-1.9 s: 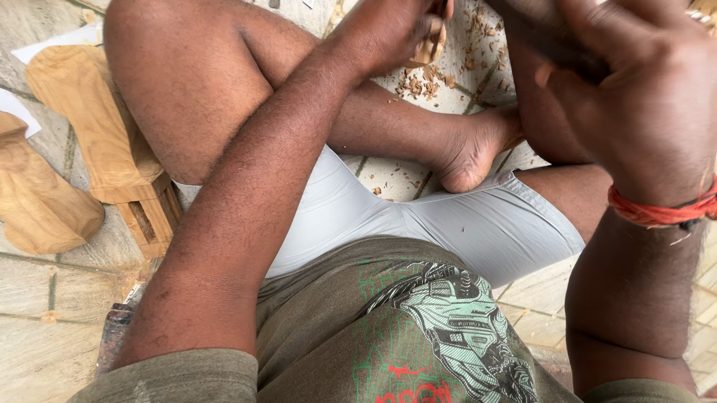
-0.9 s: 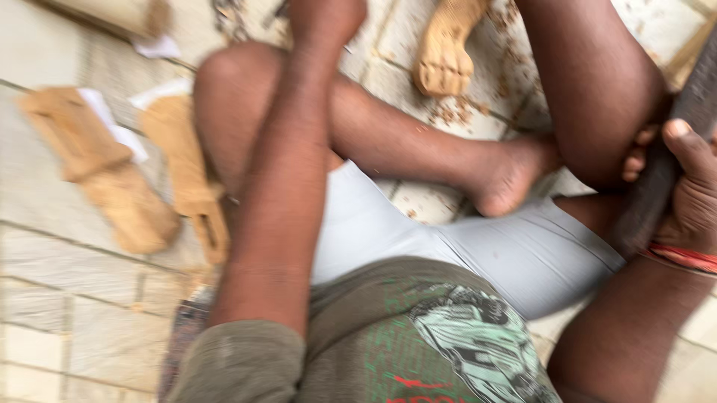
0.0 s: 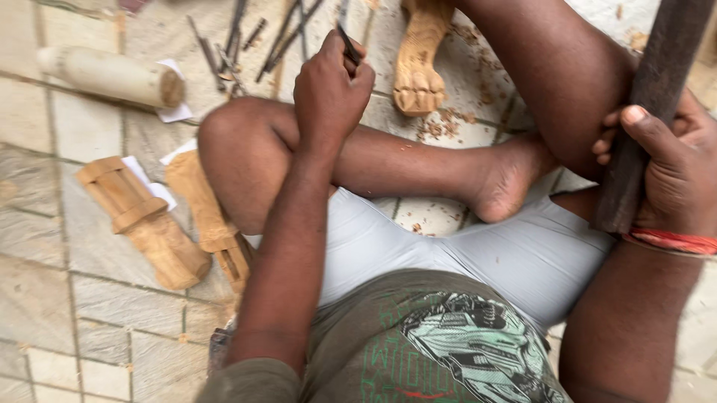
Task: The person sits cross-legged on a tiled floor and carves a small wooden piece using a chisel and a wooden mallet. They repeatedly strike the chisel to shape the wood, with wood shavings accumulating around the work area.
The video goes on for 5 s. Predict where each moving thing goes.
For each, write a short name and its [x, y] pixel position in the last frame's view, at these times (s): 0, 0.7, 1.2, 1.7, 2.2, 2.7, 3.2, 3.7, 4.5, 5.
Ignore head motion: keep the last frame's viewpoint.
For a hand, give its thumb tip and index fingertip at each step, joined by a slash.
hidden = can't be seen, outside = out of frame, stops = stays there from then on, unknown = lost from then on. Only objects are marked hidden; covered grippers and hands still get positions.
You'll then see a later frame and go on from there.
dark wooden mallet: [654, 103] [643, 92] [641, 113] [631, 125] [621, 116] [512, 121] [524, 115] [522, 121] [649, 121] [635, 127]
slim dark metal chisel: [348, 46] [372, 53] [390, 58] [404, 78] [405, 81] hidden hidden hidden [349, 15] [402, 83]
left hand: [360, 62]/[354, 52] [305, 65]/[283, 62] [391, 82]/[378, 49] [426, 87]/[416, 79] [424, 87]/[419, 80] [420, 113]/[415, 111] [424, 105]/[418, 112] [422, 108]/[416, 115] [375, 43]/[375, 29] [418, 91]/[420, 92]
right hand: [631, 112]/[636, 93] [615, 118]/[611, 116] [616, 109]/[622, 84] [612, 116]/[621, 87] [563, 156]/[660, 85] [547, 142]/[519, 103] [537, 143]/[539, 104] [543, 147]/[514, 105] [635, 128]/[650, 79] [627, 126]/[647, 78]

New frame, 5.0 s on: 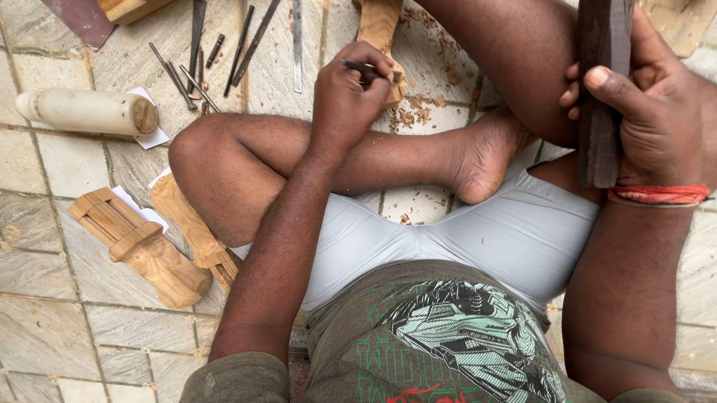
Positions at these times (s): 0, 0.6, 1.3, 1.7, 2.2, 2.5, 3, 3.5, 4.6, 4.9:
dark wooden mallet: [603, 73] [602, 78] [519, 60] [552, 52] [563, 56] [556, 53] [521, 59] [540, 62] [553, 73] [534, 79]
slim dark metal chisel: [363, 69] [390, 46] [406, 50] [402, 53] [404, 53] [408, 55] [404, 57] [405, 58] [370, 68] [340, 63]
left hand: [381, 74]/[382, 75] [398, 55]/[401, 21] [406, 50]/[399, 42] [405, 50]/[398, 51] [402, 51]/[397, 48] [408, 58]/[397, 49] [406, 52]/[404, 40] [405, 57]/[401, 45] [373, 75]/[370, 69] [361, 56]/[355, 56]
right hand: [591, 72]/[609, 16] [579, 85]/[603, 10] [524, 112]/[532, 13] [509, 83]/[513, 3] [543, 97]/[571, 49] [524, 93]/[536, 25] [533, 103]/[535, 23] [526, 101]/[539, 26] [527, 136]/[591, 54] [512, 143]/[566, 65]

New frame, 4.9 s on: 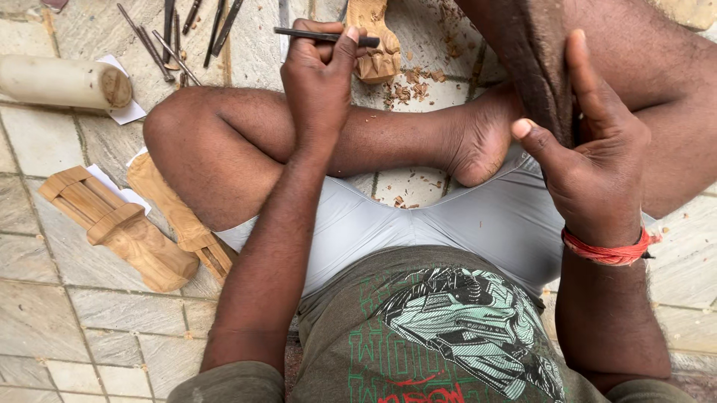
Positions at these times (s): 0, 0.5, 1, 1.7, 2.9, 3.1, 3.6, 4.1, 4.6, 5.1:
dark wooden mallet: [540, 58] [497, 56] [371, 70] [595, 55] [583, 61] [574, 68] [457, 40] [531, 58] [513, 60] [458, 55]
slim dark metal chisel: [327, 37] [355, 45] [356, 39] [357, 29] [389, 19] [392, 22] [385, 38] [351, 6] [377, 22] [387, 20]
left hand: [350, 29]/[344, 28] [371, 44]/[364, 41] [376, 76]/[367, 76] [373, 35]/[370, 34] [379, 33]/[385, 6] [387, 37]/[386, 11] [384, 54]/[382, 33] [364, 27]/[361, 7] [365, 36]/[374, 14] [367, 40]/[378, 3]
right hand: [514, 128]/[575, 43] [488, 122]/[542, 22] [450, 94]/[434, 52] [555, 102]/[633, 14] [549, 119]/[629, 28] [531, 124]/[636, 27] [499, 126]/[523, 46] [520, 141]/[575, 58] [498, 130]/[562, 41] [447, 112]/[498, 30]

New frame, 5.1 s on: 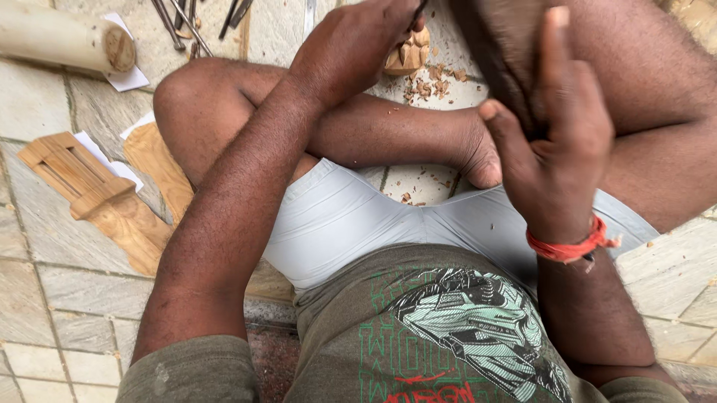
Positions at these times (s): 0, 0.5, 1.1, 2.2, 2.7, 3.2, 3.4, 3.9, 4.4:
dark wooden mallet: [506, 56] [531, 64] [481, 36] [428, 26] [437, 12] outside outside [569, 60] [437, 10]
slim dark metal chisel: [419, 13] [419, 15] [419, 27] hidden [372, 37] [352, 9] outside [368, 1] outside
left hand: [394, 32]/outside [391, 28]/outside [390, 35]/[398, 26] [378, 37]/[370, 40] [381, 47]/[362, 34] [367, 26]/[360, 3] [377, 21]/outside [370, 21]/[372, 5] [362, 17]/[360, 0]
right hand: [482, 114]/[556, 34] [487, 127]/[572, 59] [472, 112]/[536, 32] [448, 100]/[489, 1] [473, 97]/outside [698, 176]/outside [688, 173]/[696, 158] [530, 146]/[635, 46] [432, 78]/outside

